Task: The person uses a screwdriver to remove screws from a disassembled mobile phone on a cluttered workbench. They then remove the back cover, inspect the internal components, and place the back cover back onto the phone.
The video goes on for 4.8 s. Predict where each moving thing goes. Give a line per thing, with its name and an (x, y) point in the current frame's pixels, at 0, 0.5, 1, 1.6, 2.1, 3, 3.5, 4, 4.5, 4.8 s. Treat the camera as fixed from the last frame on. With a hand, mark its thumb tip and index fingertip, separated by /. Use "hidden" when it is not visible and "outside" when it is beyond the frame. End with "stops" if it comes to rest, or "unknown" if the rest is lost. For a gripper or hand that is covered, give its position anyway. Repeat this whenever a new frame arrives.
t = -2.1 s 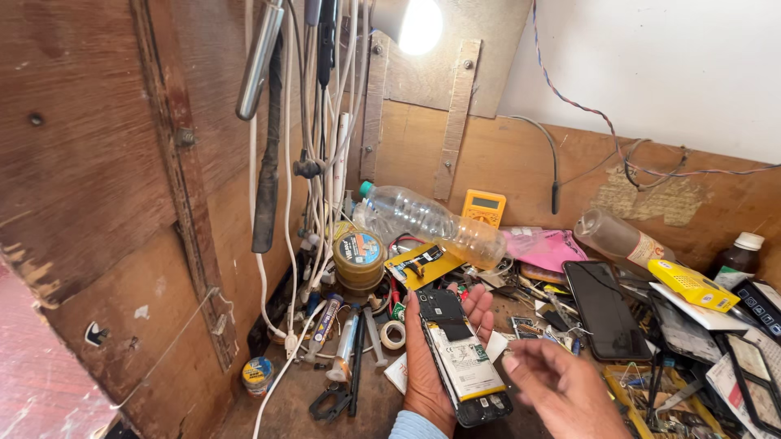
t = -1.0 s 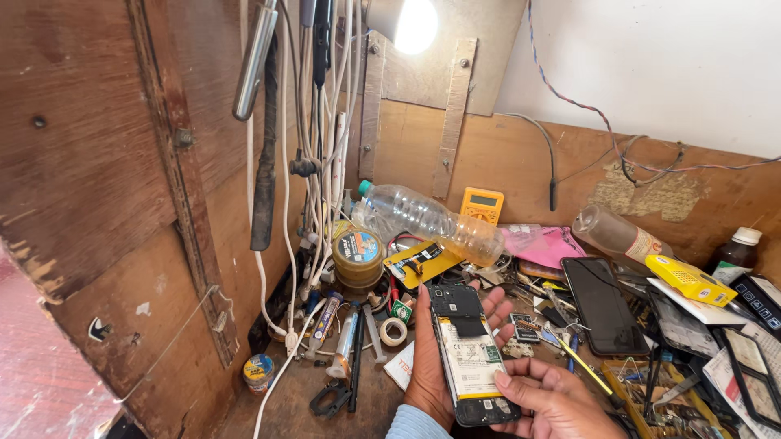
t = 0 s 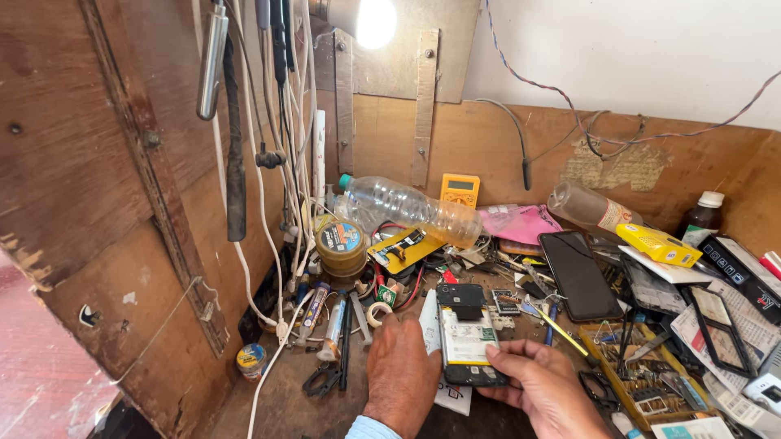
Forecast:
opened black phone with exposed battery: (470, 334) (454, 340) (449, 340) (447, 325) stops
left hand: (436, 357)/(413, 331) (427, 348)/(416, 333) (440, 397)/(424, 339) (438, 376)/(422, 331) (422, 372)/(418, 315) (418, 377)/(415, 321) (430, 375)/(415, 322) (436, 380)/(416, 321) stops
right hand: (492, 349)/(495, 353) (470, 346)/(475, 363) (473, 352)/(477, 364) (475, 360)/(477, 351) (475, 367)/(478, 354) (477, 374)/(481, 361) stops

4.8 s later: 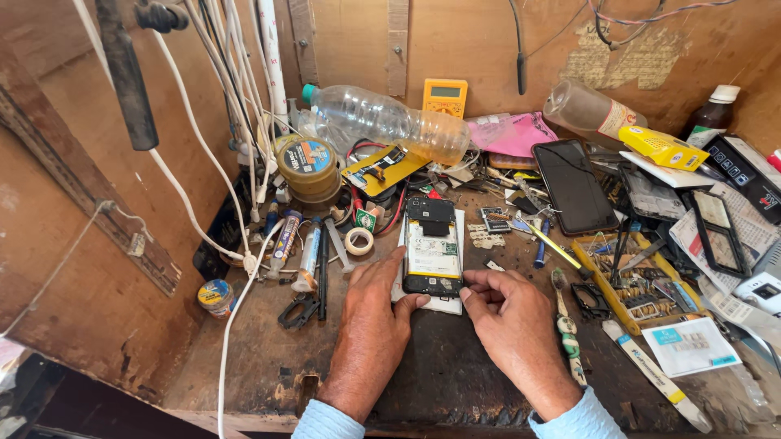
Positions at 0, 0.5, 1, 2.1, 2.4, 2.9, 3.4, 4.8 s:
left hand: (423, 300)/(401, 249) (428, 301)/(406, 251) (429, 301)/(404, 251) (427, 310)/(401, 254) (430, 310)/(397, 253) (446, 312)/(402, 245) (459, 303)/(403, 242) (451, 324)/(394, 256)
right hand: (466, 295)/(470, 277) (511, 271)/(497, 258) (628, 267)/(580, 263) (467, 315)/(474, 292) (469, 310)/(478, 284) (482, 308)/(484, 284) (481, 309)/(479, 292) (482, 311)/(483, 298)

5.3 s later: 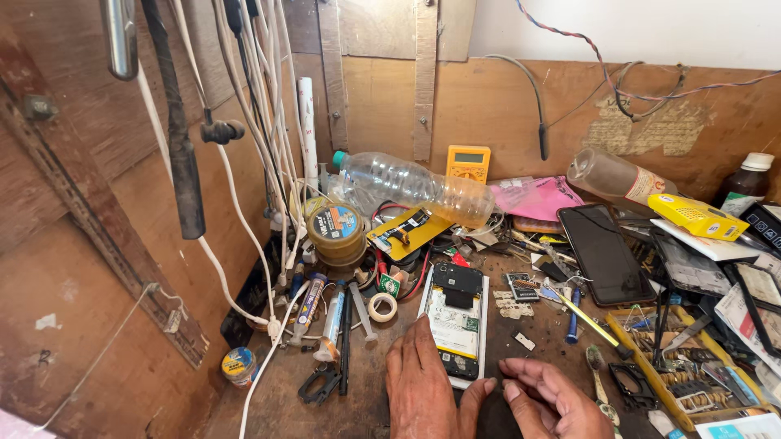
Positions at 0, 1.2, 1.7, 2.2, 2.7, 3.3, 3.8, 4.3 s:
left hand: (483, 388)/(419, 314) (469, 379)/(417, 322) stops
right hand: (510, 382)/(511, 365) (508, 385)/(509, 363) (509, 386)/(509, 364) (508, 386)/(510, 366) (507, 386)/(509, 366) (550, 345)/(558, 346) (517, 331)/(531, 336) (538, 348)/(543, 348)

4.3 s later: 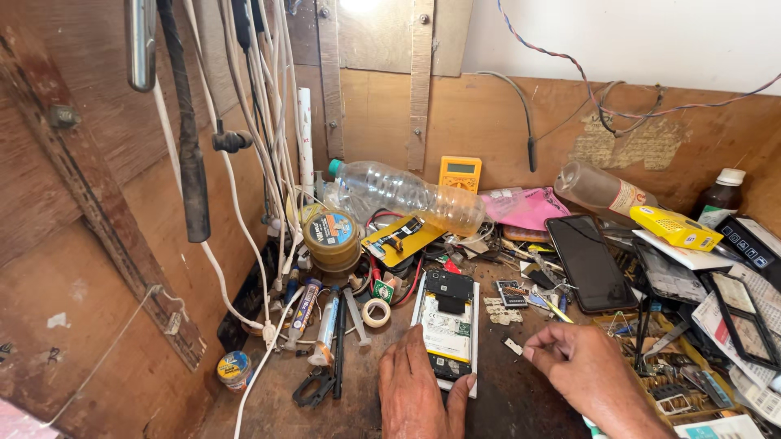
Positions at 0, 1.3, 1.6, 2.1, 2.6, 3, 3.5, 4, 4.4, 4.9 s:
small roll of white tape: (376, 312) (376, 312) (376, 312) (376, 312) (379, 308) (378, 310) (436, 349) (451, 354) (457, 359) (460, 348)
left hand: (463, 383)/(413, 327) (468, 388)/(415, 324) (477, 376)/(415, 325) (438, 351)/(395, 314) (386, 322)/(365, 286) (383, 323)/(364, 272) (435, 355)/(425, 342) (451, 369)/(446, 355) (455, 375)/(454, 356) (462, 359)/(455, 361)
right hand: (526, 354)/(532, 354) (493, 326)/(506, 331) (499, 330)/(514, 330) (489, 360)/(502, 358) (489, 376)/(500, 376) (489, 379)/(500, 380) (473, 353)/(475, 339) (470, 368)/(470, 353) (474, 355)/(477, 359) (483, 346)/(483, 353)

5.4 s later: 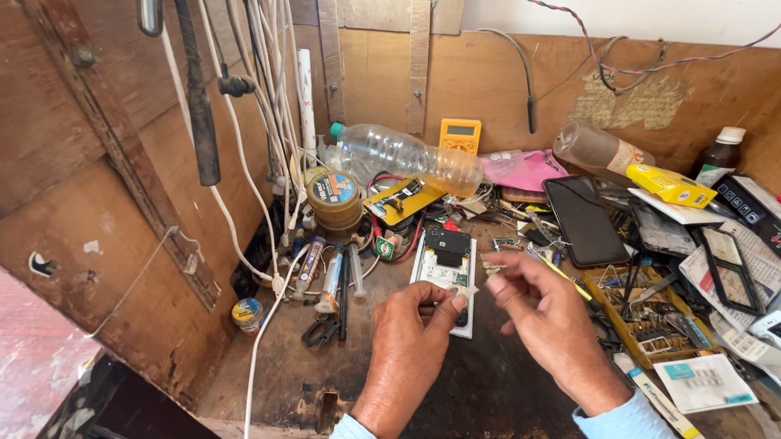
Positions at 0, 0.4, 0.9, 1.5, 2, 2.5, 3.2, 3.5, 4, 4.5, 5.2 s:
white phone back cover: (443, 284) (443, 284) (443, 284) (443, 284) (443, 284) (443, 284) (443, 284) (443, 284) (443, 284) (443, 284) (459, 281)
small roll of white tape: (453, 301) (458, 302) (451, 304) (448, 309) (451, 317) (384, 275) stops
short strip of white tape: hidden hidden (467, 302) (463, 310) (471, 297) (478, 285) (466, 278) (484, 270) (461, 292) (479, 295) (489, 285)
left hand: (461, 297)/(453, 304) (466, 307)/(457, 312) (455, 309)/(446, 317) (454, 316)/(444, 324) (447, 323)/(444, 320) (392, 281)/(384, 249) (470, 289)/(442, 277) (453, 303)/(427, 267) (445, 309)/(440, 259) (414, 315)/(399, 277) (433, 335)/(423, 289)
right hand: (491, 286)/(485, 264) (480, 299)/(482, 292) (480, 298)/(482, 292) (473, 317)/(472, 302) (480, 307)/(485, 299) (523, 260)/(490, 278) (532, 261)/(475, 280) (501, 276)/(485, 273) (470, 299)/(472, 288) (489, 293)/(493, 298) (502, 283)/(497, 288)

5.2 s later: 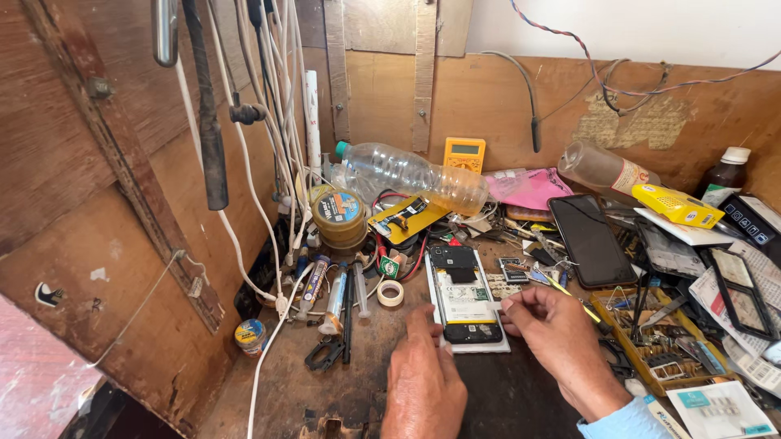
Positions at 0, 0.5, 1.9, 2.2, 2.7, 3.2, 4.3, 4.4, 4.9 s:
short strip of white tape: (494, 305) (494, 312) (486, 316) (473, 318) stops
left hand: (438, 357)/(428, 309) (423, 363)/(444, 296) (424, 367)/(450, 304) (424, 368)/(441, 296) (425, 367)/(439, 293) (426, 366)/(440, 294) (426, 366)/(447, 294) (428, 367)/(454, 296) (435, 367)/(454, 304)
right hand: (508, 303)/(503, 307) (507, 310)/(504, 316) (501, 314)/(504, 322) (486, 315)/(487, 328) (485, 317)/(492, 331) (482, 319)/(491, 330) stops

